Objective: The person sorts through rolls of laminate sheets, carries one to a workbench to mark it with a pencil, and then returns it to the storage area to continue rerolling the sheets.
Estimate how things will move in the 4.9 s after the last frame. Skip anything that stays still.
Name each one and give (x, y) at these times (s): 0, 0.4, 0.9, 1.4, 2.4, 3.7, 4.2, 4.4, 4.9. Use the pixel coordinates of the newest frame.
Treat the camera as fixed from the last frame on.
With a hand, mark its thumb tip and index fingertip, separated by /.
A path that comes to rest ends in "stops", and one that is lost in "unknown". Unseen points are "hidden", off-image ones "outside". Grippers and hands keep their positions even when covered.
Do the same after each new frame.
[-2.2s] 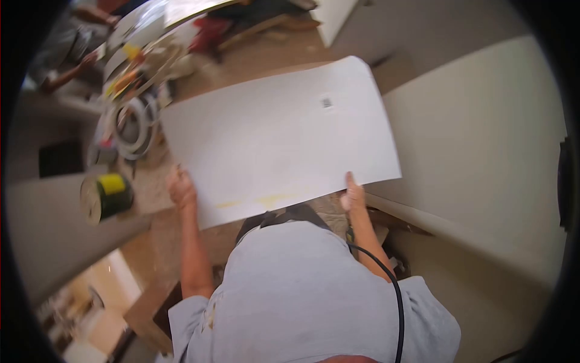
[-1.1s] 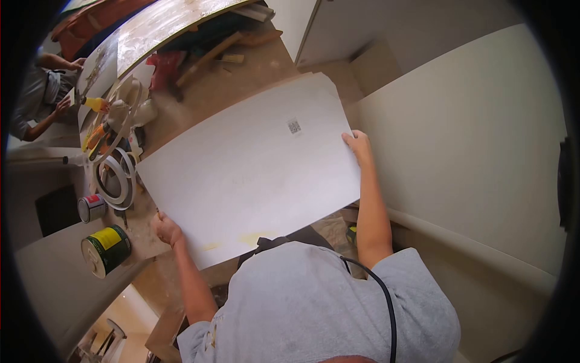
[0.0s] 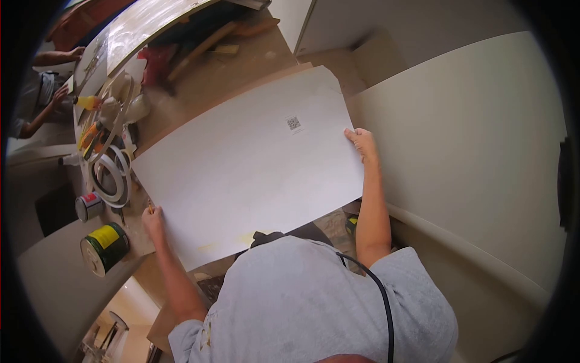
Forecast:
white laminate sheet with QR sticker: (254, 165) (245, 169) (243, 172) (246, 173) (227, 151) (239, 144) (232, 146) stops
pencil: (150, 208) (153, 210) (158, 213) (170, 249) (162, 225) (165, 232) stops
left hand: (158, 204)/(157, 209) (158, 204)/(155, 206) (165, 211)/(162, 214) (176, 242)/(177, 245) (167, 223)/(165, 228) (170, 227)/(170, 231) stops
right hand: (345, 127)/(346, 133) (343, 124)/(343, 125) (345, 121)/(348, 126) (345, 123)/(351, 132) (342, 114)/(348, 109) (343, 126)/(349, 119) (315, 80)/(311, 61) (311, 79)/(308, 59) (315, 80)/(310, 63)

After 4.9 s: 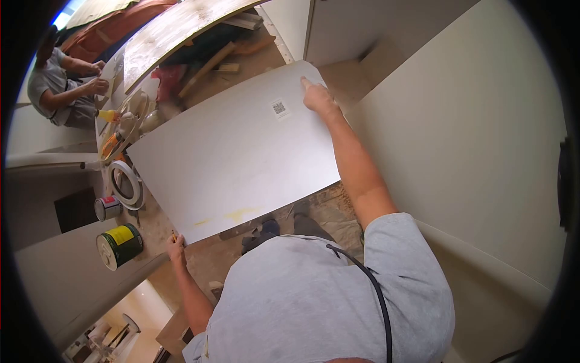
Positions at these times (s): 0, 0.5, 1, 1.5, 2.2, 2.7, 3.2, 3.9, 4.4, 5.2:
white laminate sheet with QR sticker: (237, 152) (243, 151) (249, 148) (226, 152) (240, 179) (245, 188) (235, 203) (160, 314) (135, 326) outside
pencil: (174, 235) (174, 236) (173, 233) (177, 236) (174, 260) hidden hidden hidden hidden hidden
left hand: (181, 232)/(181, 236) (180, 232)/(180, 237) (180, 231)/(180, 235) (181, 234)/(181, 237) (177, 260)/(180, 263) (216, 281)/(218, 282) (224, 290)/(225, 289) (229, 335)/(232, 334) (205, 333)/(207, 330) (173, 357)/(178, 355)
right hand: (310, 91)/(305, 75) (308, 92)/(305, 75) (309, 90)/(315, 74) (312, 87)/(320, 73) (326, 76)/(328, 85) (321, 83)/(321, 87) (327, 85)/(323, 80) (138, 330)/(133, 321) (109, 332)/(110, 328) (92, 354)/(89, 350)

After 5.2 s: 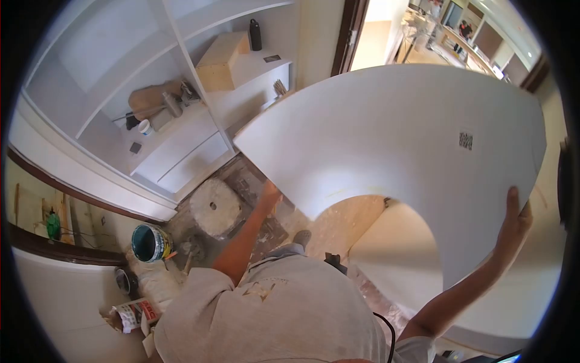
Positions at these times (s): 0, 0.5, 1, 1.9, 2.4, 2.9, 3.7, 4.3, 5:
white laminate sheet with QR sticker: (394, 136) (403, 101) (431, 70) (447, 54) (461, 55) (464, 50) (451, 43) (444, 37) (443, 25)
left hand: (286, 184)/(281, 178) (329, 135)/(317, 123) (389, 74)/(385, 73) (434, 49)/(431, 48) (449, 51)/(444, 49) (454, 50)/(453, 55) (443, 38)/(444, 42) (436, 33)/(434, 37) (434, 19)/(434, 22)
right hand: (513, 187)/(512, 182) (461, 102)/(460, 103) (462, 78)/(461, 82) (458, 58)/(459, 60) (472, 59)/(472, 61) (473, 52)/(473, 54) (459, 45)/(460, 45) (450, 35)/(451, 37) (450, 24)/(449, 26)

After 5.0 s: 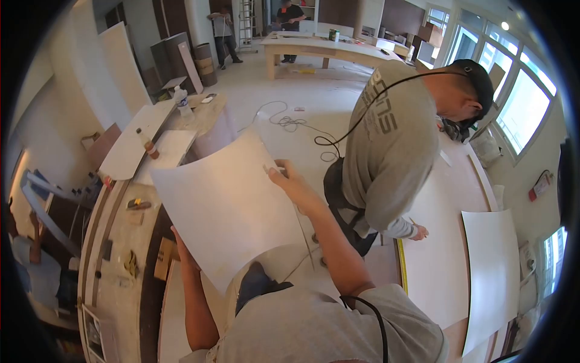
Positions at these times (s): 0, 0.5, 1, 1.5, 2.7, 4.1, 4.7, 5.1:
white laminate sheet with QR sticker: (234, 209) (247, 118) (275, 119) (315, 65) (372, 47) (402, 54) stops
pencil: hidden hidden (250, 120) (293, 66) hidden hidden hidden hidden
left hand: (172, 223)/(191, 213) (211, 116)/(226, 121) (262, 101)/(261, 113) (306, 57)/(302, 62) (370, 43)/(367, 44) (404, 51)/(400, 50) (402, 54)/(399, 52) (399, 54)/(396, 53)
right hand: (270, 168)/(273, 162) (293, 87)/(286, 96) (292, 116)/(286, 122) (328, 61)/(323, 65) (379, 46)/(380, 51) (407, 55)/(403, 57) (405, 53)/(404, 51) (401, 51)/(398, 48)

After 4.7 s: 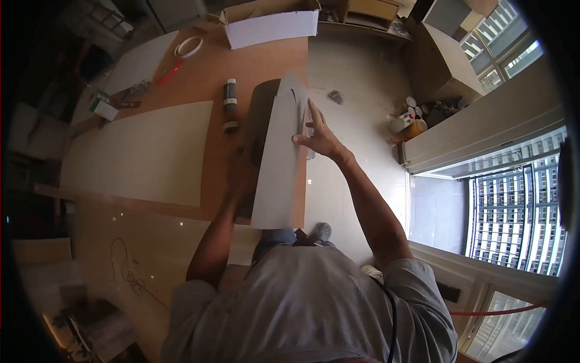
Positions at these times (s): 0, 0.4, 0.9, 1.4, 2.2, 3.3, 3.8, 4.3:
white laminate sheet with QR sticker: (275, 154) (268, 147) (261, 144) (265, 146) (281, 141) (408, 59) (399, 24) outside
pencil: hidden hidden hidden hidden hidden hidden (386, 35) (364, 9)
left hand: (268, 159)/(252, 139) (253, 154)/(245, 144) (231, 153)/(227, 152) (207, 153)/(217, 151) (231, 148)/(242, 156) (408, 57)/(378, 46) (398, 21)/(377, 17) outside
right hand: (294, 137)/(311, 100) (276, 120)/(276, 76) (262, 97)/(258, 63) (290, 75)/(290, 75) (300, 102)/(292, 99) (419, 49)/(411, 43) (406, 17)/(410, 16) outside

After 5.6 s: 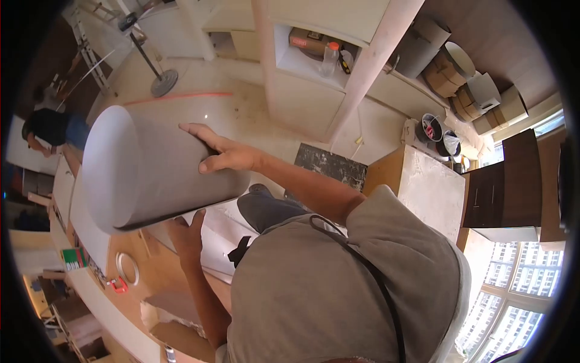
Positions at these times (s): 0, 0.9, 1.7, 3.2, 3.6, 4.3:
white laminate sheet with QR sticker: (163, 168) (391, 67) (473, 87) (471, 80) (510, 89) (475, 40)
left hand: (202, 212)/(177, 203) (347, 66)/(359, 28) (466, 77)/(472, 44) (453, 78)/(457, 61) (491, 84)/(493, 66) (473, 56)/(468, 41)
right hand: (202, 168)/(187, 122) (410, 83)/(412, 77) (519, 104)/(523, 100) (477, 96)/(474, 93) (513, 103)/(511, 99) (488, 48)/(483, 44)

